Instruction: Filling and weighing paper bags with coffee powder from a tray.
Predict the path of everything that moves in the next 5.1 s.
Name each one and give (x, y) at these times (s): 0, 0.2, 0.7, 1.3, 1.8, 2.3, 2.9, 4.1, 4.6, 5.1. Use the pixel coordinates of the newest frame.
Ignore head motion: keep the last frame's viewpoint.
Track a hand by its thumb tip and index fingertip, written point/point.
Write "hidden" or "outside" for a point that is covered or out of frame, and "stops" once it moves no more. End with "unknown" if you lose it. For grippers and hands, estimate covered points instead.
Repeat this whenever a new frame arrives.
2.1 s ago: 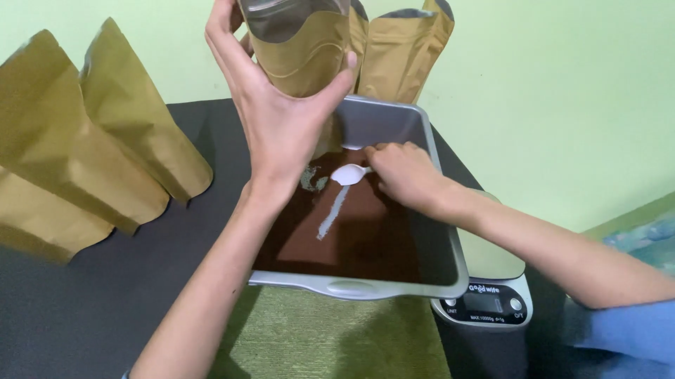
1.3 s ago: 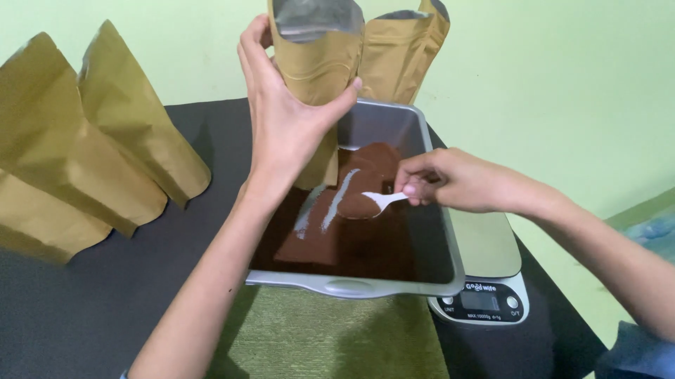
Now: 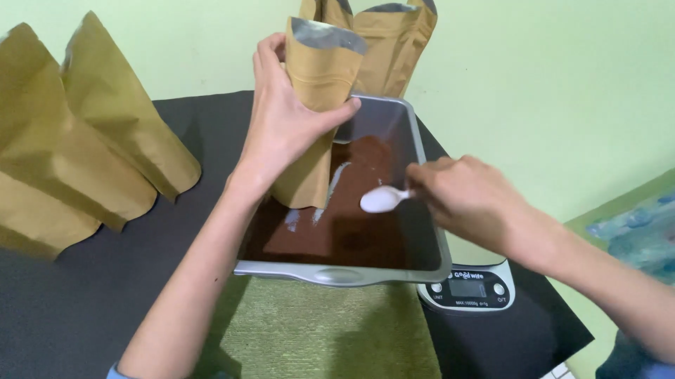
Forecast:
brown paper stand-up pouch: (314, 111) (313, 94) (421, 146) (407, 336) (453, 323) (596, 185) (542, 165) (542, 165) (542, 165) (580, 72)
white plastic spoon: (403, 195) (388, 226) (393, 225) (400, 224) stops
left hand: (356, 103)/(293, 40) (358, 88)/(287, 26) (550, 224)/outside (350, 341)/(331, 356) (307, 328)/(290, 284) (295, 298)/(268, 242) (304, 280)/(285, 230) unknown
right hand: (425, 188)/(423, 195) (394, 217)/(393, 209) (454, 206)/(456, 224) (441, 333)/(424, 317) (497, 342)/(482, 323) (599, 227)/(593, 243) (614, 251)/(598, 245) (603, 259)/(588, 248) (546, 232)/(554, 223) (587, 127)/(592, 170)

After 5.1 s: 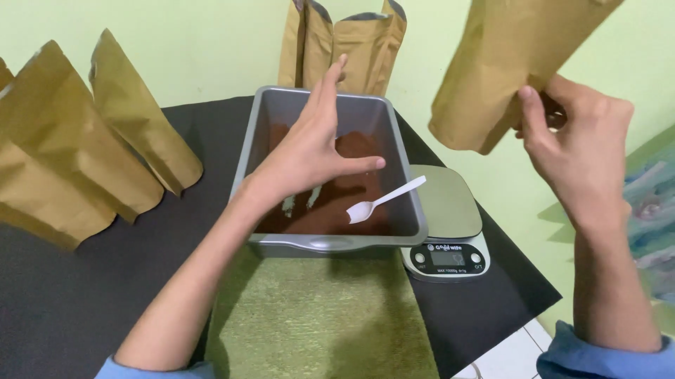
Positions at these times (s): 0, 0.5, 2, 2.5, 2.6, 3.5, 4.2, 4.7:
brown paper stand-up pouch: (512, 53) (329, 78) (353, 126) (358, 139) (354, 130) (336, 114) stops
white plastic spoon: (386, 198) (386, 198) hidden hidden hidden (412, 88) (408, 73) (407, 70)
left hand: (386, 166)/(343, 59) (349, 142)/(298, 66) (311, 177)/(326, 106) (318, 179)/(336, 111) (318, 181)/(332, 109) (322, 175)/(311, 103) stops
right hand: (519, 93)/(527, 127) (355, 157)/(365, 147) (364, 139)/(353, 138) (388, 133)/(379, 125) (396, 129)/(389, 132) (442, 81)/(420, 89) (444, 68)/(416, 76) (443, 66)/(416, 73)

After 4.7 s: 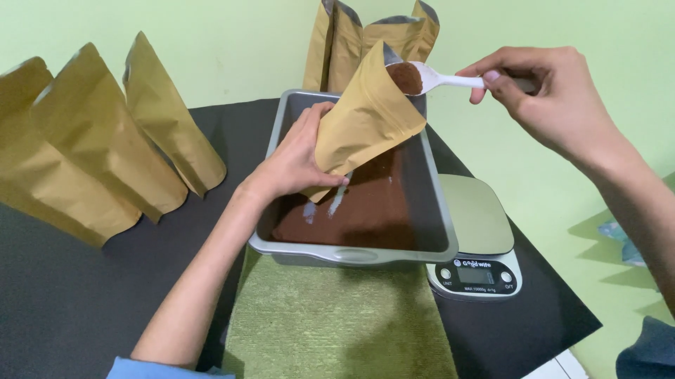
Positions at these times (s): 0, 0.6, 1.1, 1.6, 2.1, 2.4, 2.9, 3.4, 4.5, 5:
brown paper stand-up pouch: (366, 118) (356, 100) (330, 87) (336, 86) (498, 177) (399, 295) (417, 300) (641, 179) (529, 149) (529, 149)
white plastic spoon: (445, 80) (470, 69) (469, 96) (410, 228) (415, 228) stops
left hand: (349, 183)/(338, 109) (352, 171)/(325, 98) (349, 151)/(306, 84) (372, 142)/(318, 73) (420, 296)/(397, 245) (348, 312)/(339, 298) (328, 232)/(312, 232) (339, 184)/(318, 182) (327, 207)/(303, 200) (330, 207)/(305, 196)
right hand: (486, 77)/(456, 83) (512, 68)/(492, 70) (531, 103)/(492, 94) (421, 221)/(415, 203) (509, 257)/(495, 245) (448, 299)/(442, 296) (457, 309)/(448, 302) (654, 212)/(663, 226) (590, 252)/(581, 244) (581, 257)/(573, 248)

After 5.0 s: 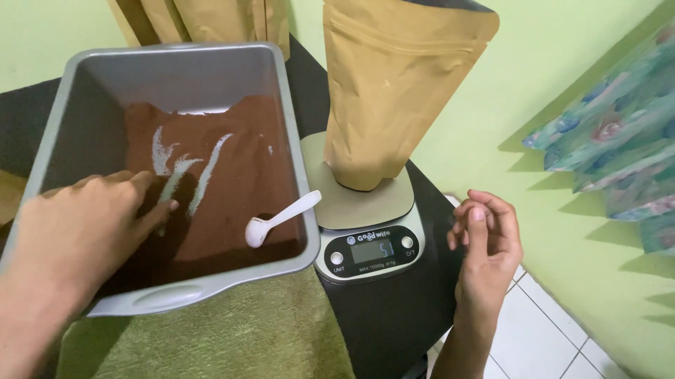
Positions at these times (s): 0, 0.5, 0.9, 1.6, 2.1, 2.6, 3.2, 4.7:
brown paper stand-up pouch: (390, 84) (390, 84) (390, 84) (186, 17) (90, 50) (155, 99) (138, 75) (173, 119)
white plastic spoon: (283, 217) (283, 217) (283, 217) (283, 217) (273, 221) outside hidden hidden
left hand: (173, 209)/(134, 203) (173, 208)/(138, 199) (181, 187)/(158, 131) (196, 271)/outside (141, 180)/(16, 53) (144, 208)/(76, 84) (127, 175)/(50, 58) (153, 206)/(54, 55)
right hand: (478, 209)/(471, 199) (470, 208)/(463, 197) (455, 163)/(465, 130) (237, 95)/(250, 122) (263, 236)/(262, 211) (381, 3)/outside (197, 28)/(176, 57) (163, 137)/(135, 124)

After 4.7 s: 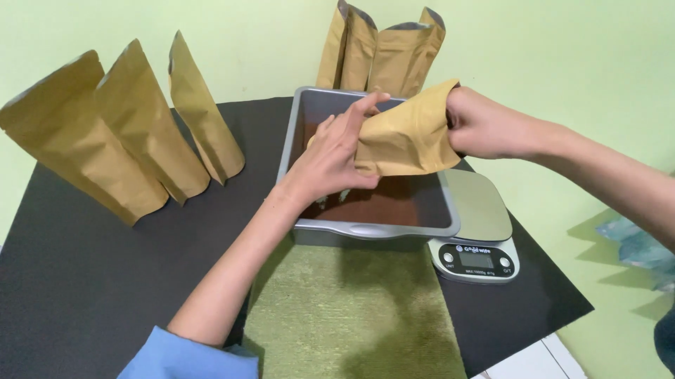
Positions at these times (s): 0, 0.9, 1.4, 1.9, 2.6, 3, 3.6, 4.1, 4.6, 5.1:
brown paper stand-up pouch: (406, 135) (387, 125) (383, 127) (378, 128) (371, 117) (346, 98) (417, 130) (417, 254) (497, 231) (548, 149)
white plastic spoon: hidden (440, 116) (447, 105) (456, 98) (469, 85) (452, 150) (441, 182) (432, 205) stops
left hand: (377, 179)/(387, 95) (364, 173)/(373, 93) (377, 175)/(368, 104) (376, 173)/(364, 107) (373, 161)/(352, 103) (367, 133)/(322, 86) (477, 187)/(360, 89) (433, 307)/(392, 225) (386, 198)/(381, 169) (353, 151)/(337, 147)
right hand: (373, 146)/(357, 136) (417, 131)/(395, 126) (468, 93)/(456, 101) (482, 86)/(473, 93) (505, 83)/(494, 81) (483, 163)/(467, 155) (438, 200)/(439, 190) (451, 276)/(443, 277) (532, 268)/(529, 261) (557, 181)/(556, 195)

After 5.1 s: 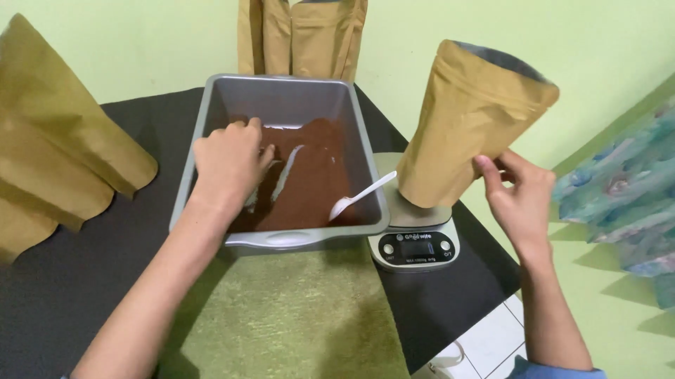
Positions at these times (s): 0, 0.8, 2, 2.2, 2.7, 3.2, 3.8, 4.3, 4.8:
brown paper stand-up pouch: (469, 124) (442, 121) (442, 121) (442, 121) (442, 121) (442, 121) (466, 73) (260, 70) (192, 59)
white plastic spoon: (363, 194) (363, 194) (363, 194) (363, 194) (363, 194) (363, 194) (363, 194) (363, 194) (325, 150)
left hand: (270, 143)/(250, 141) (275, 152)/(249, 152) (279, 159)/(247, 161) (281, 163)/(248, 163) (281, 166)/(247, 173) (297, 155)/(265, 158) (338, 164)/(301, 83) (292, 131)/(206, 42) (243, 97)/(119, 36)
right hand: (481, 158)/(481, 173) (549, 203)/(539, 199) (512, 200)/(505, 197) (507, 200)/(499, 197) (494, 198)/(488, 192) (453, 179)/(453, 185) (466, 115)/(482, 138) (290, 150)/(317, 156) (348, 152)/(336, 148)

